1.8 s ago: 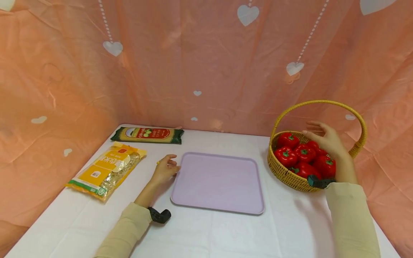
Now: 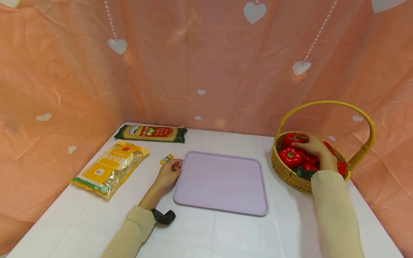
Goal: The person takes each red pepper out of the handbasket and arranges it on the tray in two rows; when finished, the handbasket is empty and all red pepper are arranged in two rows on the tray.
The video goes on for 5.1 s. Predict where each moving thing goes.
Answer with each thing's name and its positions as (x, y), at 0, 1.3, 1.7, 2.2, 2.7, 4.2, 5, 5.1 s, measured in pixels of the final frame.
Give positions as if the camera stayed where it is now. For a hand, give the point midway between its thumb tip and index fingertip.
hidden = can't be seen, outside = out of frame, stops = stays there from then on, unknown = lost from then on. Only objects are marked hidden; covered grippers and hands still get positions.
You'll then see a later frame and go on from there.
red bell pepper: (294, 140) (303, 129) (286, 139) (250, 146) (228, 148) (206, 153) (199, 151) (198, 151)
right hand: (293, 138) (309, 124) (288, 134) (251, 142) (228, 145) (206, 152) (199, 152) (198, 151)

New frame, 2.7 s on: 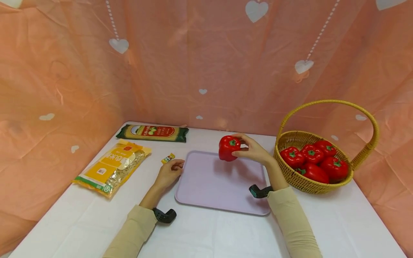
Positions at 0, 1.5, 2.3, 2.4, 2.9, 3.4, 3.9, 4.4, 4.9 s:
red bell pepper: (229, 148) (207, 153) (201, 151) (200, 151) (196, 149) stops
right hand: (230, 145) (207, 151) (201, 151) (199, 151) (196, 150) (197, 149) (201, 147) (220, 142) (257, 138)

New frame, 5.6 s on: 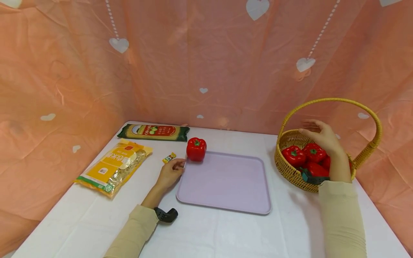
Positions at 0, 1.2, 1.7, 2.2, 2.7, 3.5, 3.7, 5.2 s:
red bell pepper: (327, 147) (327, 147) (327, 145) (327, 143) (327, 141) (317, 128) (310, 131) (229, 152)

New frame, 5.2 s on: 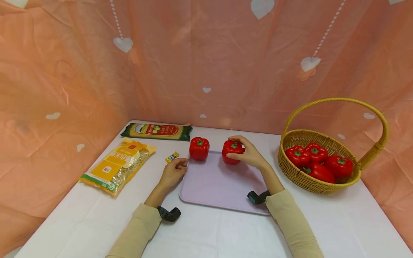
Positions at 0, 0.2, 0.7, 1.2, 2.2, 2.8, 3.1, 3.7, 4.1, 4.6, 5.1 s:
red bell pepper: (232, 152) (229, 152) (225, 151) stops
right hand: (226, 146) (223, 146) (219, 146) (220, 147) (221, 148) (230, 145) (243, 141) (279, 134) (298, 130) (305, 130) (308, 133)

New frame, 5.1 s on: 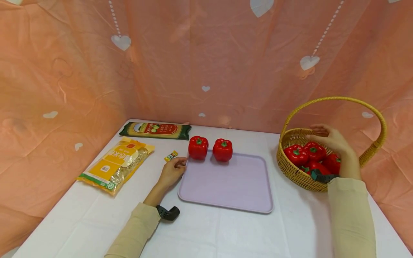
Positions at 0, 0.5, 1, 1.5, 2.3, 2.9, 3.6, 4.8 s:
red bell pepper: (315, 151) (315, 151) (314, 150) (314, 150) (315, 134) (301, 136) (262, 151) (251, 155)
right hand: (307, 132) (306, 140) (304, 147) (304, 149) (312, 128) (300, 130) (261, 147) (249, 151)

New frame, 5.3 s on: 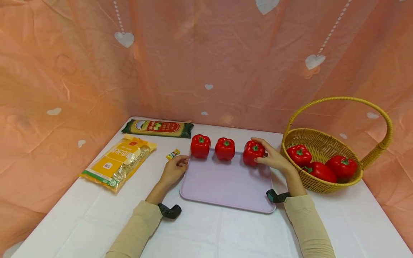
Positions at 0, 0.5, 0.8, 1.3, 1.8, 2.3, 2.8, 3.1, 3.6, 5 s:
right hand: (251, 149) (250, 150) (250, 149) (250, 148) (260, 138) (295, 131) (306, 139) (306, 142) stops

